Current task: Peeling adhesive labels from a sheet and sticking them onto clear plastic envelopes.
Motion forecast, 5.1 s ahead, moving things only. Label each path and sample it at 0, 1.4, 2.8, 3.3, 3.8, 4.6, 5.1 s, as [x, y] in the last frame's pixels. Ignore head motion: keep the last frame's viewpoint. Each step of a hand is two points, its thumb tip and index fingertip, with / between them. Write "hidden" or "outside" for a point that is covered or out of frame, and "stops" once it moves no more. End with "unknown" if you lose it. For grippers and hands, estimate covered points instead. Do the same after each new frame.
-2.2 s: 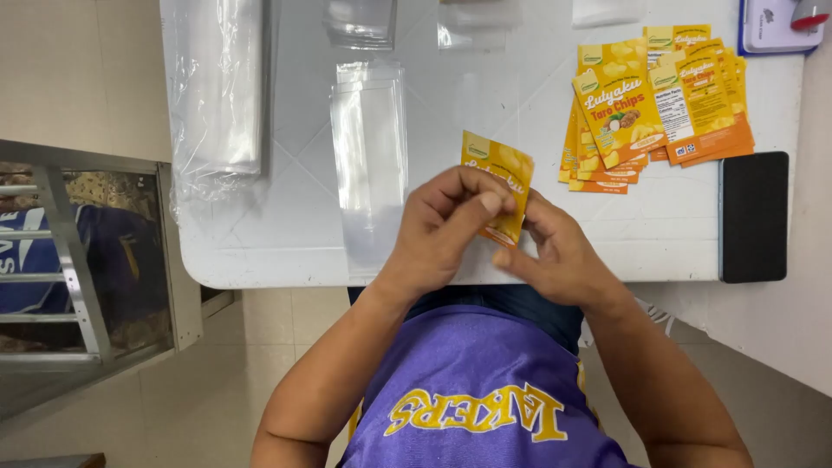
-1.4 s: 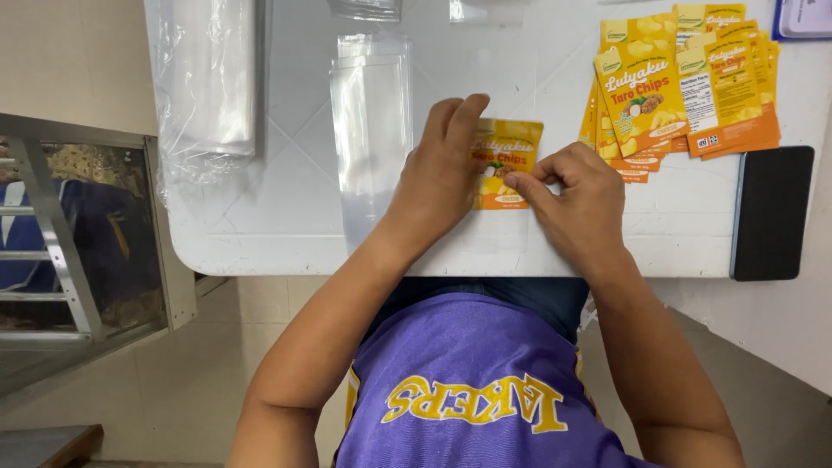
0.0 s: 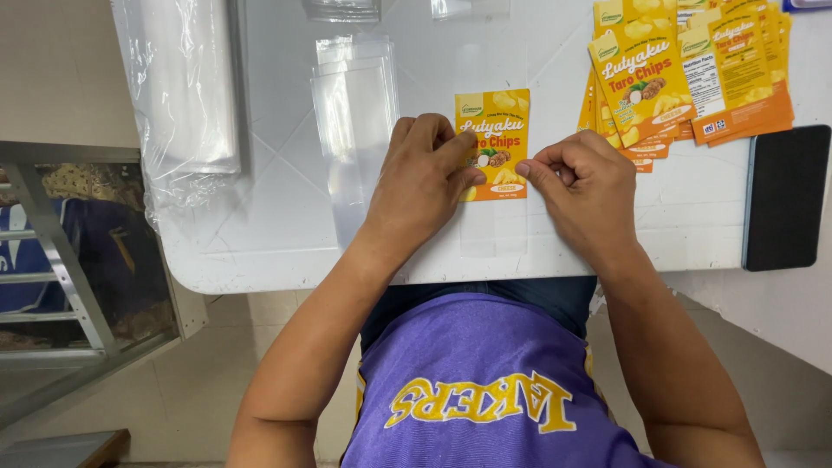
yellow taro chips label: [493, 144] [492, 146] [493, 152] [493, 149] [487, 158] [480, 209] outside
clear plastic envelope: [493, 153] [493, 153] [493, 153] [493, 153] [484, 163] [475, 201] outside
white label backing paper: hidden hidden hidden [474, 206] [460, 321] [353, 176] [374, 210]
left hand: [484, 171]/[472, 139] [481, 172]/[473, 141] [438, 164]/[423, 84] [436, 207]/[433, 162] [412, 307]/[405, 302] [299, 182]/[284, 173] [316, 226]/[313, 212]
right hand: [520, 158]/[537, 163] [520, 159]/[538, 162] [499, 109]/[495, 107] [499, 117]/[492, 117] [450, 203]/[498, 126] [493, 287]/[479, 264] outside

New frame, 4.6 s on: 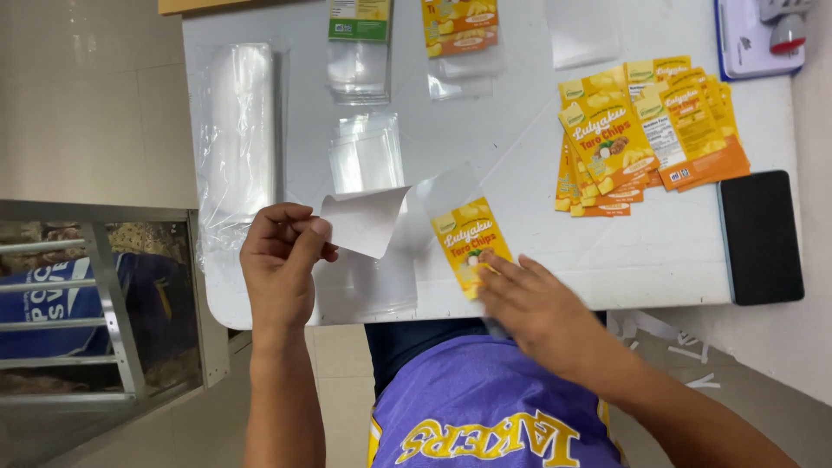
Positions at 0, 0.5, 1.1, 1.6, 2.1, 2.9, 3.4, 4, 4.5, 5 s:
yellow taro chips label: [473, 247] [469, 12] [462, 48] stops
clear plastic envelope: [471, 242] [462, 32] [466, 96] stops
white label backing paper: [365, 220] [382, 247] [663, 382] hidden hidden hidden hidden hidden hidden hidden
yellow taro chips label: [607, 139] [607, 139] [607, 139] [604, 145] [621, 133] [630, 164] [549, 216] [474, 271] [478, 275] [476, 266]
clear plastic envelope: hidden hidden hidden hidden [370, 224] [453, 230] [478, 228] stops
left hand: [322, 225]/[311, 218] [334, 261]/[332, 249] [647, 370]/[641, 363] [468, 322]/[474, 285] [360, 316]/[378, 295] [485, 309]/[488, 296] [511, 322]/[493, 293] [499, 258]/[480, 261] [505, 264]/[484, 270] [508, 263]/[484, 266]
right hand: [489, 317]/[476, 296] [460, 44]/[453, 15] [632, 132]/[635, 107] [612, 156]/[652, 114] [629, 142]/[658, 121] [635, 180]/[665, 172] [556, 231]/[579, 214] [502, 281]/[505, 265] [531, 267]/[552, 240] [524, 266]/[547, 252]

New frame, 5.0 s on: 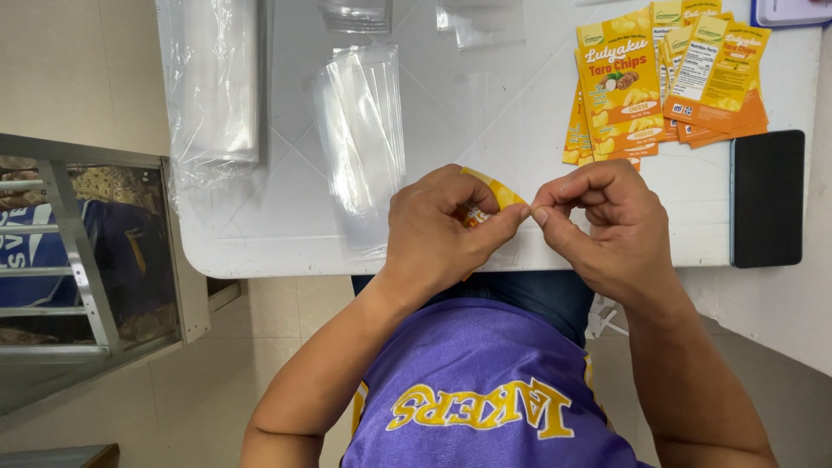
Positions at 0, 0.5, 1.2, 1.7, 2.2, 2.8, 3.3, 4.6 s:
yellow taro chips label: [485, 211] [487, 204] [509, 162] [535, 139] [520, 182] [507, 202] [495, 169] [487, 155]
left hand: [523, 205]/[494, 210] [525, 200]/[494, 210] [531, 176]/[502, 150] [543, 183]/[548, 180] [502, 179]/[510, 180] [513, 192]/[486, 144] [475, 163]/[456, 93] [477, 185]/[472, 158]
right hand: [536, 213]/[563, 196] [538, 207]/[562, 198] [555, 183]/[602, 162] [557, 170]/[589, 164] [577, 150]/[598, 132] [511, 198]/[501, 199] [497, 177]/[526, 183] [505, 167]/[530, 173]

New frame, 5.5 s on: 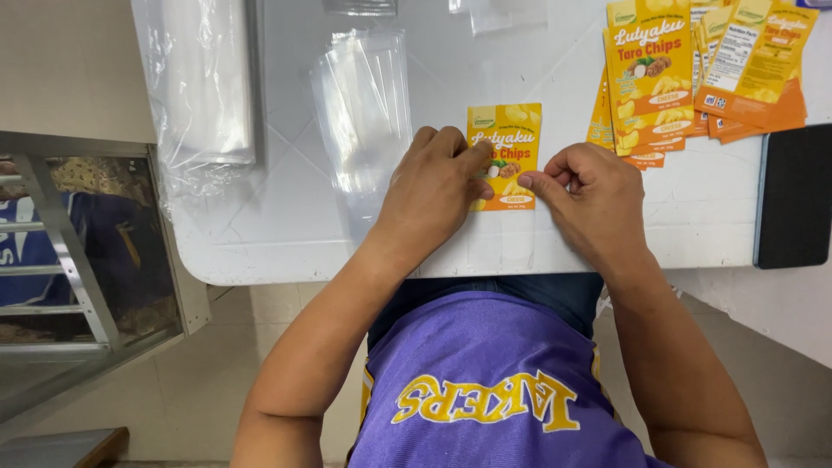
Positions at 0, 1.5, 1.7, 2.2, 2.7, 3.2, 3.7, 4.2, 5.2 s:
yellow taro chips label: [503, 157] [503, 156] [502, 158] [504, 160] [517, 135] [501, 156] [491, 195] outside outside
clear plastic envelope: [502, 164] [502, 164] [502, 164] [502, 164] [502, 164] [496, 162] [485, 200] outside [521, 13]
white label backing paper: hidden hidden hidden hidden [509, 168] [415, 270] [420, 111] [294, 157] [656, 395]
left hand: [491, 188]/[489, 151] [489, 187]/[488, 153] [489, 187]/[487, 152] [489, 184]/[492, 155] [490, 156]/[470, 72] [384, 282]/[359, 271] [374, 156]/[361, 127] [256, 198]/[253, 176] [636, 392]/[676, 350]
right hand: [520, 172]/[549, 177] [527, 138]/[550, 131] [513, 118]/[547, 102] [517, 127]/[514, 121] [517, 136]/[508, 121] [459, 195]/[514, 127] [479, 287]/[472, 236] outside [739, 86]/[753, 54]

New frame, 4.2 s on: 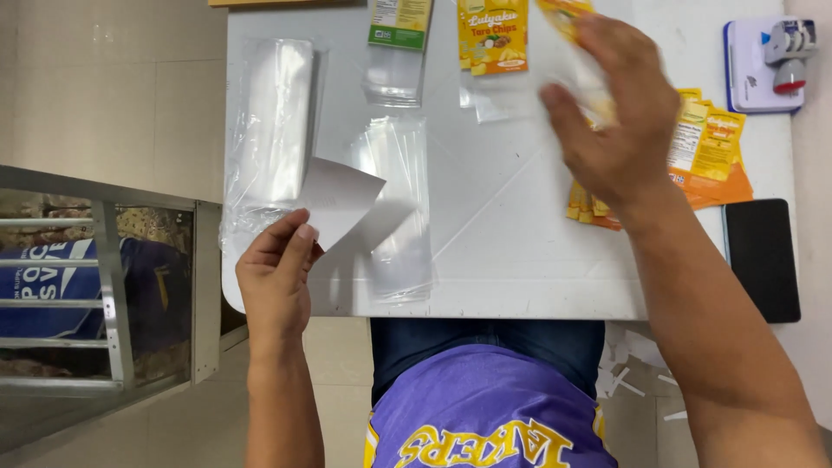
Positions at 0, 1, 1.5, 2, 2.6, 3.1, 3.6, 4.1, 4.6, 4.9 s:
yellow taro chips label: [567, 18] [505, 72] stops
clear plastic envelope: [581, 58] [512, 110] stops
white label backing paper: [338, 202] [653, 437] hidden hidden hidden hidden hidden hidden hidden hidden
yellow taro chips label: [621, 141] [621, 141] [617, 140] [666, 120] [638, 176] [552, 225] [514, 273] [497, 273] [498, 268] [499, 260]
clear plastic envelope: hidden hidden [400, 216] [407, 230] [517, 233] [509, 222] stops
left hand: [306, 230]/[304, 215] [633, 433]/[668, 393] [402, 318]/[410, 272] [411, 280]/[415, 277] [527, 308]/[522, 290] [523, 272]/[496, 241] [522, 256]/[518, 244] [522, 251]/[501, 251] stops
right hand: [551, 82]/[581, 31] [684, 163]/[692, 142] [616, 167]/[660, 153] [665, 153]/[691, 184] [626, 220]/[681, 181] [554, 263]/[592, 213] [535, 262]/[538, 240] [541, 258]/[552, 234] stops

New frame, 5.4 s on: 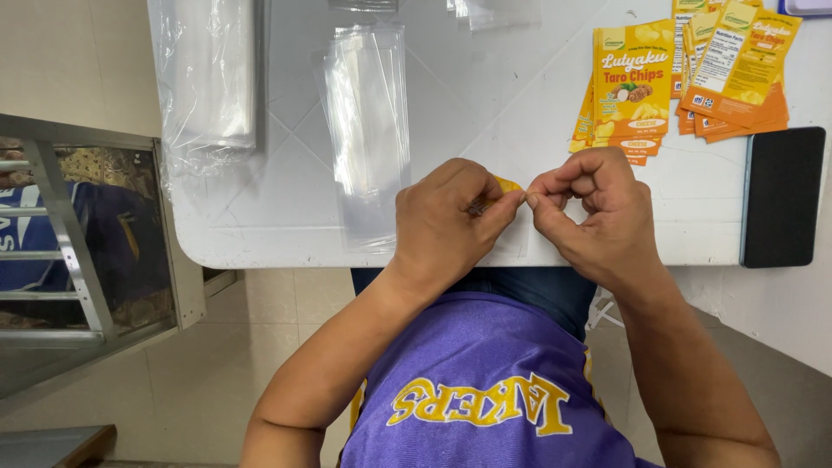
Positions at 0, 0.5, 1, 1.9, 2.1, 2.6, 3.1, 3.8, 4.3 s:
yellow taro chips label: [494, 198] [495, 196] [495, 192] [521, 133] [520, 134] [515, 186] [527, 185] [501, 146] [500, 146]
left hand: [519, 190]/[493, 201] [521, 190]/[493, 199] [521, 185]/[493, 197] [540, 178]/[544, 180] [538, 175]/[536, 183] [495, 154]/[500, 157] [525, 163]/[517, 147] [493, 165]/[474, 143] [491, 175]/[478, 147]
right hand: [533, 197]/[558, 179] [537, 200]/[571, 174] [535, 195]/[568, 172] [554, 172]/[597, 171] [551, 176]/[597, 172] [537, 202]/[509, 172] [542, 171]/[531, 185] [508, 159]/[543, 169] [528, 162]/[545, 159]

